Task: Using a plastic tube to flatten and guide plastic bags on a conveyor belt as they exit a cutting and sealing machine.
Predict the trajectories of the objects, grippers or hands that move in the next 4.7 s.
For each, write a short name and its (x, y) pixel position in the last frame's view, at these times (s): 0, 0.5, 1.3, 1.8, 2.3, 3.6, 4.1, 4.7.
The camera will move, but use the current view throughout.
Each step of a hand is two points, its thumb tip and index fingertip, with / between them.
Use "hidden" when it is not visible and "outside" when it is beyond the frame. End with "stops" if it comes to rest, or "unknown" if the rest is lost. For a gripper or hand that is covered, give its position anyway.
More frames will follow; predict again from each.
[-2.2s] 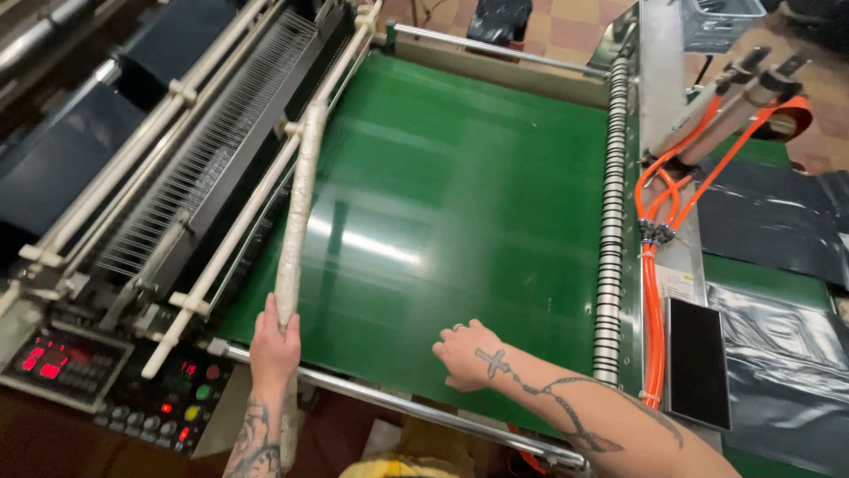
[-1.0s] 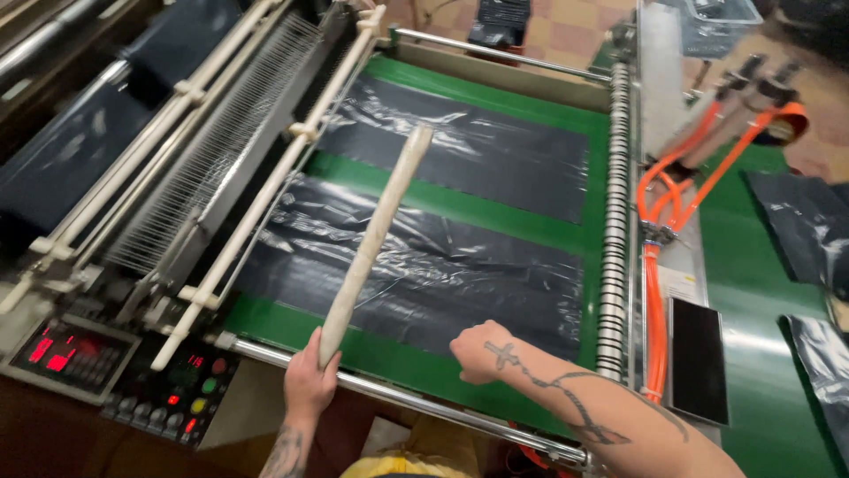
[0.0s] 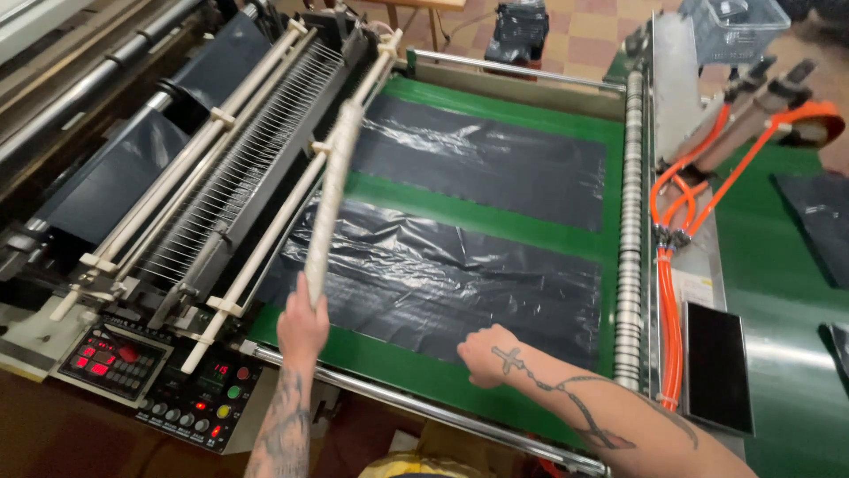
long whitish plastic-wrapped tube: (320, 250) (499, 246) (326, 277) (321, 256) (515, 266) (423, 239) (449, 282) (296, 277)
left hand: (326, 298)/(305, 275) (507, 256)/(492, 239) (325, 351)/(305, 330) (329, 292)/(306, 274) (522, 275)/(510, 257) (427, 250)/(415, 232) (438, 301)/(436, 283) (306, 345)/(279, 326)
right hand: (473, 379)/(475, 359) (482, 375)/(484, 364) (475, 380)/(477, 377) (460, 381)/(459, 352) (491, 385)/(489, 371) (473, 380)/(479, 377) (476, 380)/(483, 384) (478, 364)/(475, 369)

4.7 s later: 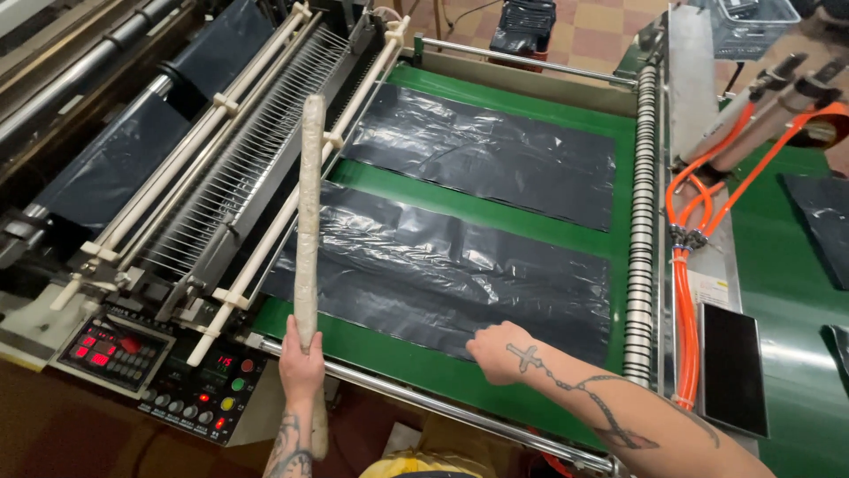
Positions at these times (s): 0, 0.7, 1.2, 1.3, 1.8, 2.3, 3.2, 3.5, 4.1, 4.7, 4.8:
long whitish plastic-wrapped tube: (306, 266) (510, 259) (356, 266) (309, 259) (295, 259) (510, 264) (327, 268) (326, 257) (529, 276) (342, 228) (341, 251)
left hand: (316, 334)/(289, 315) (513, 276)/(501, 254) (344, 327)/(329, 300) (313, 328)/(289, 306) (302, 327)/(278, 309) (510, 284)/(506, 262) (329, 340)/(306, 320) (337, 294)/(313, 275) (523, 292)/(520, 266) (349, 299)/(323, 270) (342, 318)/(317, 296)
right hand: (490, 356)/(487, 361) (510, 377)/(514, 362) (497, 365)/(501, 375) (496, 361)/(499, 371) (494, 356)/(493, 363) (497, 358)/(501, 361) (488, 355)/(489, 358) (480, 359)/(477, 345) (490, 375)/(496, 375) (490, 371)/(493, 372) (485, 369)/(489, 367)

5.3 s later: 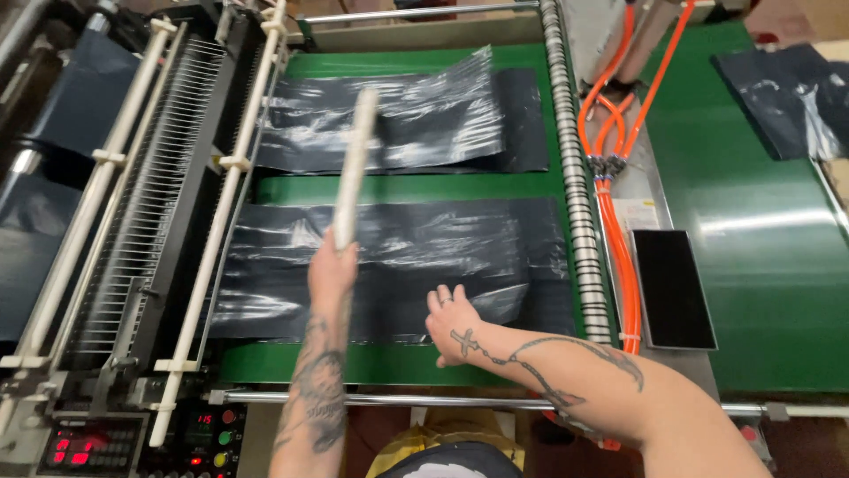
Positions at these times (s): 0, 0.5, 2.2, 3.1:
long whitish plastic-wrapped tube: (345, 223) (407, 280) (363, 290) (272, 262)
left hand: (356, 245)/(335, 229) (394, 317)/(388, 285) (362, 335)/(347, 306) (296, 300)/(264, 298)
right hand: (441, 365)/(436, 316) (462, 352)/(463, 345) (457, 346)/(461, 335) (473, 474)/(474, 456)

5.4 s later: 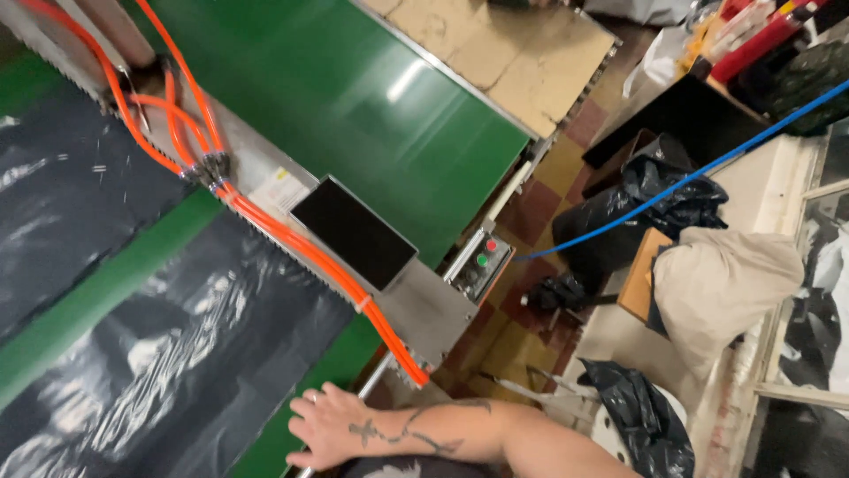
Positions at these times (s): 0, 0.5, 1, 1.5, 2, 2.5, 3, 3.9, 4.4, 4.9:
long whitish plastic-wrapped tube: hidden hidden outside outside (175, 376) outside outside (27, 475) outside outside
right hand: (290, 462)/(311, 430) (297, 471)/(313, 435) (294, 468)/(310, 431) outside (258, 430)/(251, 396) (260, 432)/(252, 398) (266, 434)/(254, 406) outside (259, 423)/(253, 390) (258, 426)/(255, 389)

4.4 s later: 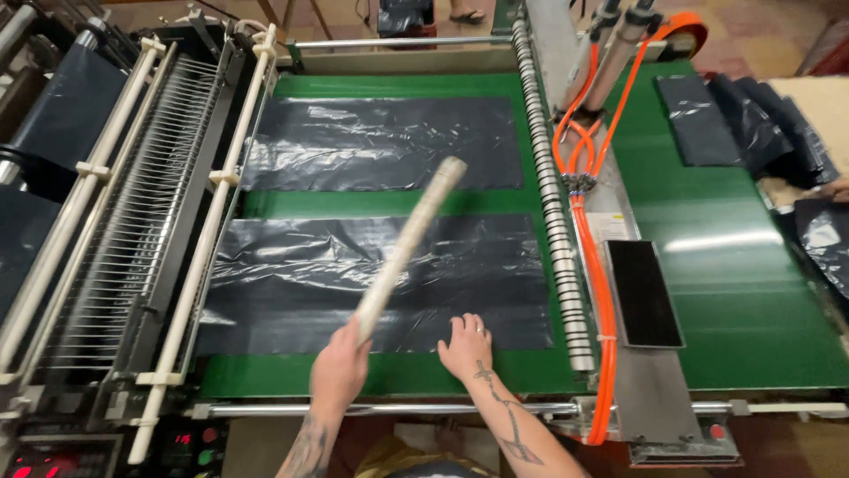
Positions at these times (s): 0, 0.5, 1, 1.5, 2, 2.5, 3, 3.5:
long whitish plastic-wrapped tube: (381, 289) (262, 308) (306, 265) (412, 284) (240, 303) (265, 294) (449, 280) (245, 293)
left hand: (366, 342)/(353, 315) (285, 381)/(256, 367) (323, 296)/(300, 281) (397, 320)/(388, 293) (256, 366)/(228, 349) (277, 333)/(253, 317) (433, 312)/(427, 283) (273, 358)/(242, 346)
right hand: (440, 341)/(453, 321) (437, 342)/(454, 321) (414, 348)/(419, 336) (436, 341)/(452, 324) (434, 338)/(451, 324) (416, 353)/(421, 345) (436, 348)/(453, 328) (434, 345)/(454, 329)

